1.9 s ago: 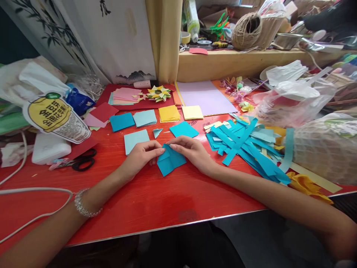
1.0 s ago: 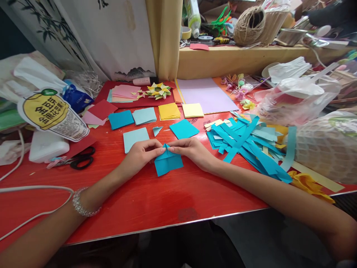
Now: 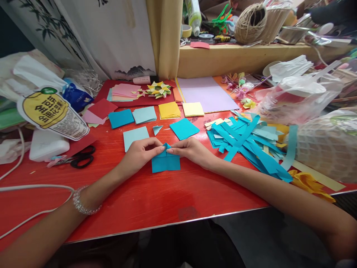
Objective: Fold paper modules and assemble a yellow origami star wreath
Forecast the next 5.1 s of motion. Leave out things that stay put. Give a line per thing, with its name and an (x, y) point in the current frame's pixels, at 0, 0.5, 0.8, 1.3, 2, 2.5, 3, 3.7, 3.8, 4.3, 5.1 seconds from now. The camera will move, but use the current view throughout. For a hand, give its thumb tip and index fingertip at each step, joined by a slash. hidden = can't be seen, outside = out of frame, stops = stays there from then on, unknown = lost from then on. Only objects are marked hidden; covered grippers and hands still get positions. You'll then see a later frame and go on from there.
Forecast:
teal folded origami paper: (166, 160) (166, 161) (167, 167) (167, 169) (171, 154) (174, 151) (172, 152) (171, 156) stops
right hand: (168, 151)/(171, 159) (167, 152)/(171, 159) (166, 157)/(173, 163) (167, 156)/(181, 162) (172, 140)/(173, 147) (172, 141)/(169, 141) (174, 143)/(166, 137) (171, 143)/(173, 146) (172, 143)/(172, 143) (170, 145)/(167, 150) (169, 150)/(169, 154)

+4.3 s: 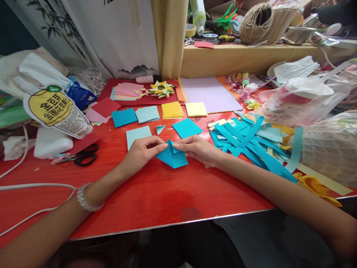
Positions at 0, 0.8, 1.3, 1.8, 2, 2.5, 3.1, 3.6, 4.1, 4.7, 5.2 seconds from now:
teal folded origami paper: (172, 156) (174, 157) (174, 161) (175, 146) (169, 135) (171, 141) (171, 145) (173, 147) (174, 147) (173, 151) (172, 149)
left hand: (168, 145)/(166, 152) (170, 146)/(167, 153) (171, 146)/(167, 154) (164, 139)/(162, 144) (158, 132)/(158, 136) (168, 143)/(166, 145) (166, 141)/(166, 136) (164, 140)/(168, 136) (166, 143)/(170, 138) (167, 141)/(169, 147) (168, 142)/(166, 144)
right hand: (173, 145)/(171, 150) (173, 150)/(172, 154) (170, 154)/(171, 159) (180, 134)/(179, 140) (173, 145)/(171, 142) (177, 139)/(179, 142) (177, 140)/(174, 136) (180, 138)/(173, 134) (179, 137)/(175, 136) (176, 143)/(176, 141) (174, 143)/(173, 143)

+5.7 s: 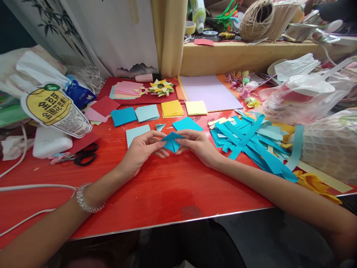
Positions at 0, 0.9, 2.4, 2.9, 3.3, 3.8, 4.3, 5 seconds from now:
teal folded origami paper: (172, 142) (169, 147) (167, 154) (161, 153) (162, 153) (166, 155) (165, 150) (170, 138)
left hand: (168, 142)/(168, 139) (168, 143)/(165, 130) (170, 144)/(167, 150) (165, 141)/(165, 147) (166, 142)/(166, 149) (168, 148)/(169, 153) (166, 141)/(168, 148) (163, 139)/(167, 133)
right hand: (177, 141)/(173, 137) (171, 153)/(173, 155) (175, 143)/(175, 150) (172, 149)/(175, 147) (173, 151)/(176, 151) (168, 157)/(170, 156) (174, 144)/(176, 156) (178, 136)/(176, 133)

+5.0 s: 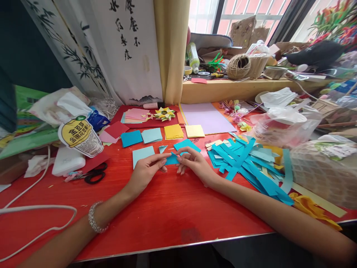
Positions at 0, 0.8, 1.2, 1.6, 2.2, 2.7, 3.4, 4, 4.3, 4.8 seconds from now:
teal folded origami paper: (172, 159) (170, 160) (170, 163) (171, 165) (172, 163) (172, 167) (173, 169) (172, 171) (171, 169) (171, 173)
left hand: (165, 160)/(170, 154) (166, 160)/(169, 161) (170, 162)/(167, 164) (171, 166)/(168, 169) (173, 167)/(172, 164) (174, 170)/(171, 174) (173, 166)/(170, 172) (173, 165)/(169, 170) (172, 165)/(166, 173) (172, 164)/(170, 173)
right hand: (178, 158)/(177, 155) (178, 159)/(175, 160) (176, 162)/(174, 163) (174, 164)/(175, 164) (175, 163)/(176, 158) (174, 165)/(175, 169) (174, 165)/(178, 170) (173, 169)/(175, 180) (171, 174)/(173, 182) (173, 176)/(171, 183)

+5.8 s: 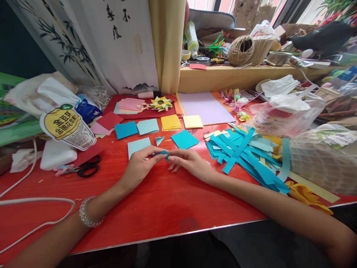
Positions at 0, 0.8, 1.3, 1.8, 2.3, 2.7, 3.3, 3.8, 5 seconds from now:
teal folded origami paper: (165, 154) (166, 156) (165, 164) (166, 163) (166, 159) (167, 161) (168, 164) (166, 162) (165, 165)
left hand: (167, 154)/(168, 154) (163, 152)/(163, 162) (168, 157)/(166, 163) (168, 159)/(166, 163) (169, 161)/(165, 167) (170, 164)/(168, 170) (168, 161)/(166, 168) (165, 157)/(159, 170) (170, 164)/(163, 172)
right hand: (170, 157)/(165, 157) (170, 160)/(173, 170) (169, 167)/(171, 175) (168, 166)/(170, 173) (169, 164)/(173, 171) (169, 169)/(171, 176) (167, 168)/(172, 177) (168, 168)/(174, 178) (168, 172)/(181, 184)

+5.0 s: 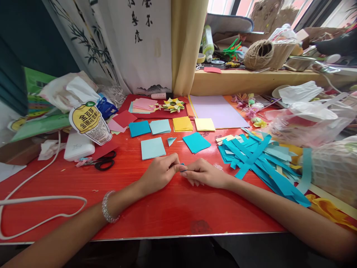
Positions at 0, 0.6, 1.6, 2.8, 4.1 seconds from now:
teal folded origami paper: (182, 165) (183, 160) (172, 148) stops
teal square paper sheet: (196, 142) (196, 142) (196, 142) (195, 141) (188, 170)
left hand: (185, 165)/(176, 171) (179, 157)/(179, 160) (160, 137)/(163, 143) (165, 141)/(168, 150) (179, 183)/(177, 185)
right hand: (182, 173)/(194, 186) (181, 167)/(191, 179) (188, 154)/(190, 164) (199, 146)/(190, 141) (188, 156)/(179, 156)

